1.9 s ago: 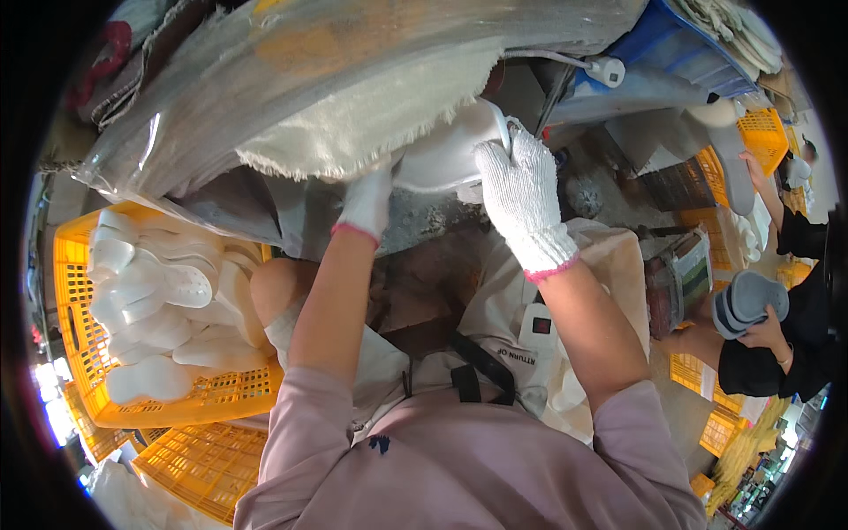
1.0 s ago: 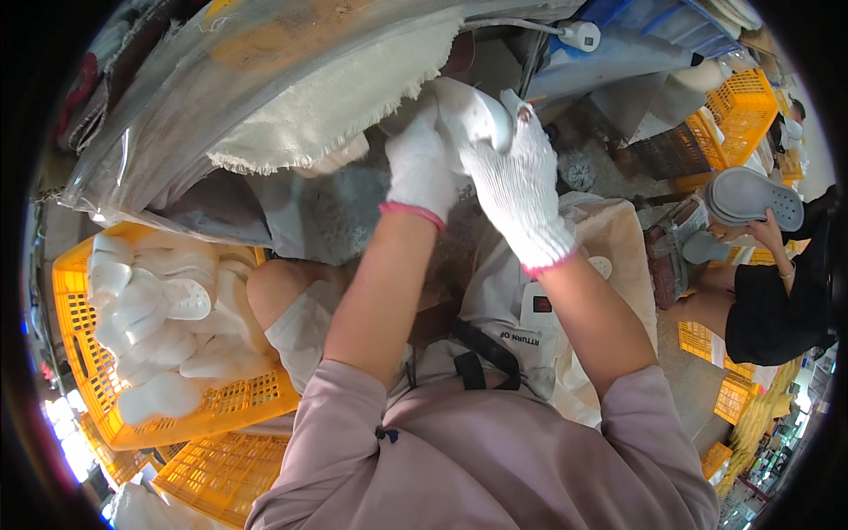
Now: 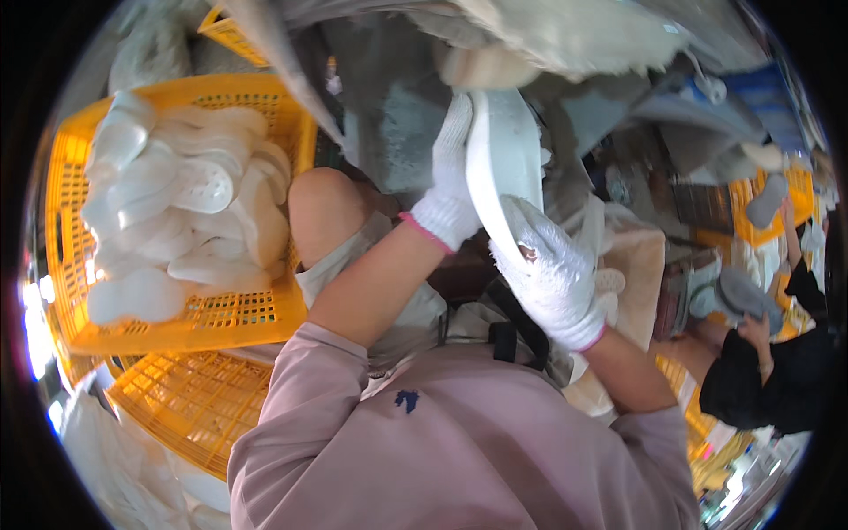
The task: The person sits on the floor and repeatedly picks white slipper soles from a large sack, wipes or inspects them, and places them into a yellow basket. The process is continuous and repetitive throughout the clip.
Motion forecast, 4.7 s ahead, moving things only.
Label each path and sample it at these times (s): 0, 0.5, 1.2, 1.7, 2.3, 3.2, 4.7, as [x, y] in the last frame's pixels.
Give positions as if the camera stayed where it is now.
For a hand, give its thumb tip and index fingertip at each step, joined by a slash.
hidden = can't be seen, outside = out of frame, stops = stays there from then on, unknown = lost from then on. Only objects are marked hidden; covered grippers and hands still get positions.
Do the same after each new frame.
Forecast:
white slipper sole: [504, 172] [492, 117] [489, 111] [510, 205] [492, 159] [495, 137] [504, 191]
left hand: [455, 98]/[521, 108] [454, 82]/[493, 85] [484, 107]/[493, 108] [461, 74]/[505, 97] [441, 78]/[489, 94] [450, 99]/[480, 98] [433, 92]/[457, 96]
right hand: [503, 229]/[504, 189] [479, 136]/[485, 119] [472, 126]/[487, 124] [468, 195]/[473, 150] [484, 213]/[496, 172] [457, 135]/[493, 113] [520, 230]/[522, 207]

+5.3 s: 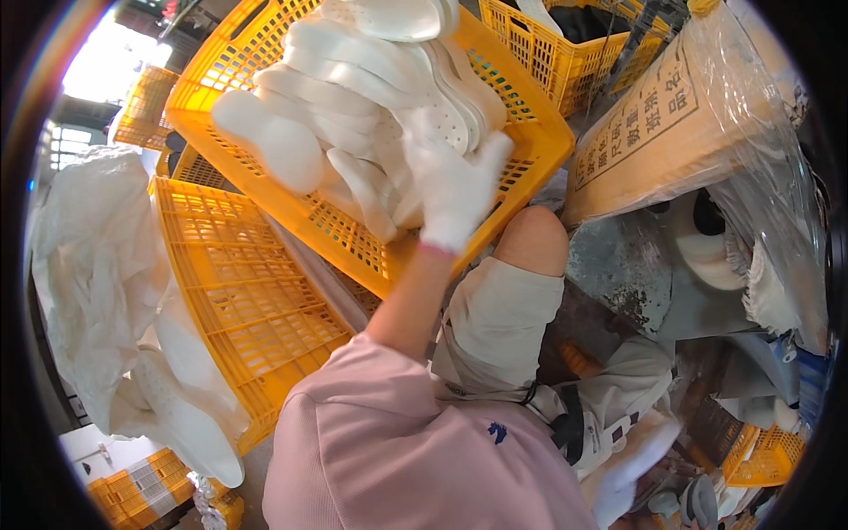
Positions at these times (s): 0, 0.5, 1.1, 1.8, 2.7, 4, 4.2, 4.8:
white slipper sole: hidden [445, 187] [447, 242] [489, 321] [657, 345] [713, 292] [671, 280] [654, 321]
white slipper sole: hidden [413, 192] [362, 238] [405, 266] [444, 232] stops
white slipper sole: hidden [499, 211] [504, 105] stops
left hand: [496, 137]/[449, 115] [426, 231]/[408, 193] [329, 309]/[354, 251] [376, 347]/[409, 285] [638, 302]/[649, 291] [706, 256]/[694, 252] [662, 262]/[647, 235] [670, 256]/[682, 290]
right hand: [620, 462]/[638, 452] [617, 404]/[633, 386] [444, 300]/[432, 261] [499, 363]/[486, 324] [656, 418]/[668, 399] [724, 318]/[733, 317] [724, 293]/[717, 294] [640, 357]/[657, 329]

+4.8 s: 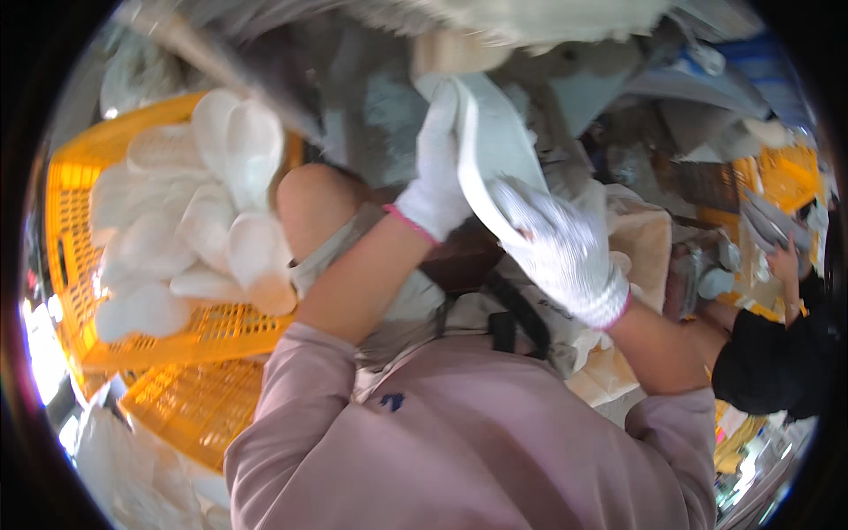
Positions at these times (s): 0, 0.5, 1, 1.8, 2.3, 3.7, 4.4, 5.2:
white slipper sole: [497, 156] [479, 107] [479, 151] [460, 117] [481, 122] [484, 151] [520, 177] [623, 207]
left hand: [455, 82]/[512, 97] [457, 83]/[477, 77] [420, 62]/[481, 65] [432, 76]/[466, 84] [427, 84]/[460, 76] [398, 56]/[420, 62] [458, 80]/[489, 79] [423, 172]/[410, 151]
right hand: [517, 204]/[499, 164] [466, 130]/[468, 116] [432, 134]/[445, 139] [436, 139]/[476, 116] [427, 138]/[463, 101] [496, 168]/[502, 161] [540, 201]/[530, 174] [618, 291]/[632, 264]

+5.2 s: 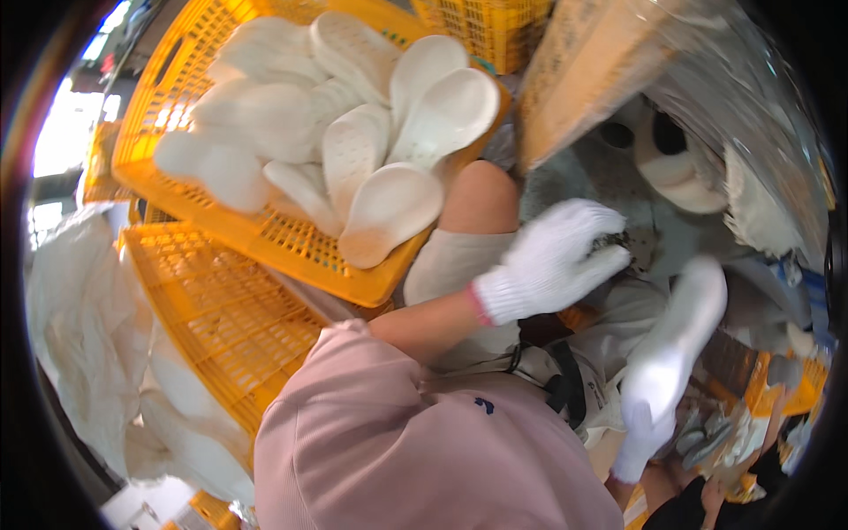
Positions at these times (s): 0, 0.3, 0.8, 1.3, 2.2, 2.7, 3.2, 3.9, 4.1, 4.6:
white slipper sole: [390, 213] [389, 214] [658, 319] [686, 223] [664, 212] [687, 242] [636, 230] [622, 269] [623, 259] [631, 231]
left hand: [597, 242]/[591, 219] [379, 197]/[370, 161] [645, 275]/[641, 240] [650, 174]/[647, 182] [634, 181]/[617, 161] [673, 218]/[678, 226] [618, 166]/[638, 182] [624, 160]/[650, 183] [624, 179]/[650, 204] [618, 156]/[636, 177]
right hand: [635, 407]/[654, 391] [635, 402]/[650, 389] [670, 387]/[672, 378] [709, 255]/[710, 253] [712, 227]/[711, 224] [655, 301]/[669, 274] [632, 255]/[641, 240] [625, 247]/[624, 235] [593, 305]/[622, 288] [614, 239]/[644, 227]

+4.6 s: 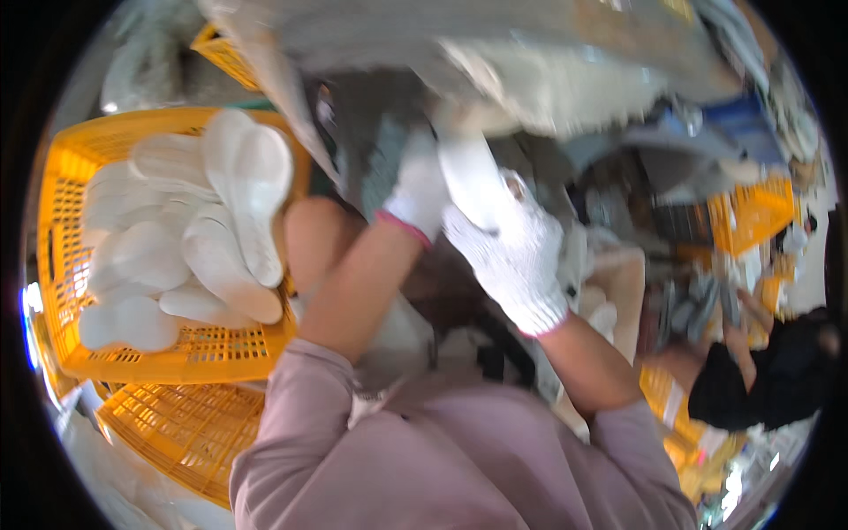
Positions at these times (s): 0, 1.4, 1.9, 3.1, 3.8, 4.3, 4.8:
white slipper sole: [474, 179] [529, 239] [621, 286] hidden hidden hidden hidden
white slipper sole: [262, 199] [262, 199] [262, 199] [526, 136] [557, 132] [497, 203] [476, 198]
left hand: [433, 113]/[467, 119] [465, 146]/[497, 141] [322, 190]/[291, 169] [499, 103]/[504, 99] [538, 100]/[530, 104] [510, 187]/[507, 180] [443, 137]/[481, 143]
right hand: [447, 204]/[475, 172] [560, 291]/[571, 268] [620, 325]/[631, 307] [556, 179]/[573, 160] [586, 160]/[608, 145] [553, 123]/[548, 128] [484, 245]/[478, 203]

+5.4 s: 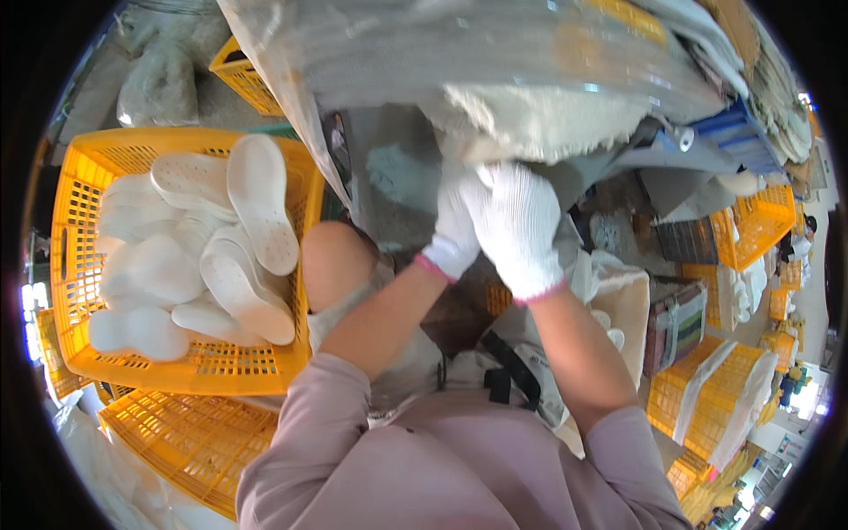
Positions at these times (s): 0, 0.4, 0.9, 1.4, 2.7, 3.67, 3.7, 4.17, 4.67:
white slipper sole: [488, 179] [488, 226] [484, 191] [489, 196] [522, 235] hidden hidden hidden hidden
white slipper sole: [245, 290] [245, 290] [245, 290] [245, 290] [245, 290] [300, 286] [305, 279] [569, 287] [566, 184]
white slipper sole: hidden hidden hidden hidden hidden [256, 319] [267, 316] [242, 282] [242, 282]
left hand: [491, 172]/[494, 162] [433, 122]/[492, 132] [429, 136]/[462, 137] [445, 161]/[480, 158] [449, 156]/[490, 152] [247, 349]/[220, 296] [253, 345]/[217, 296] [482, 284]/[453, 227] [545, 162]/[542, 156]
right hand: [469, 190]/[478, 177] [456, 225]/[458, 214] [457, 218]/[481, 190] [457, 209]/[488, 188] [549, 281]/[543, 259] [337, 415]/[318, 286] [343, 408]/[325, 282] [569, 333]/[551, 312] [595, 225]/[602, 203]

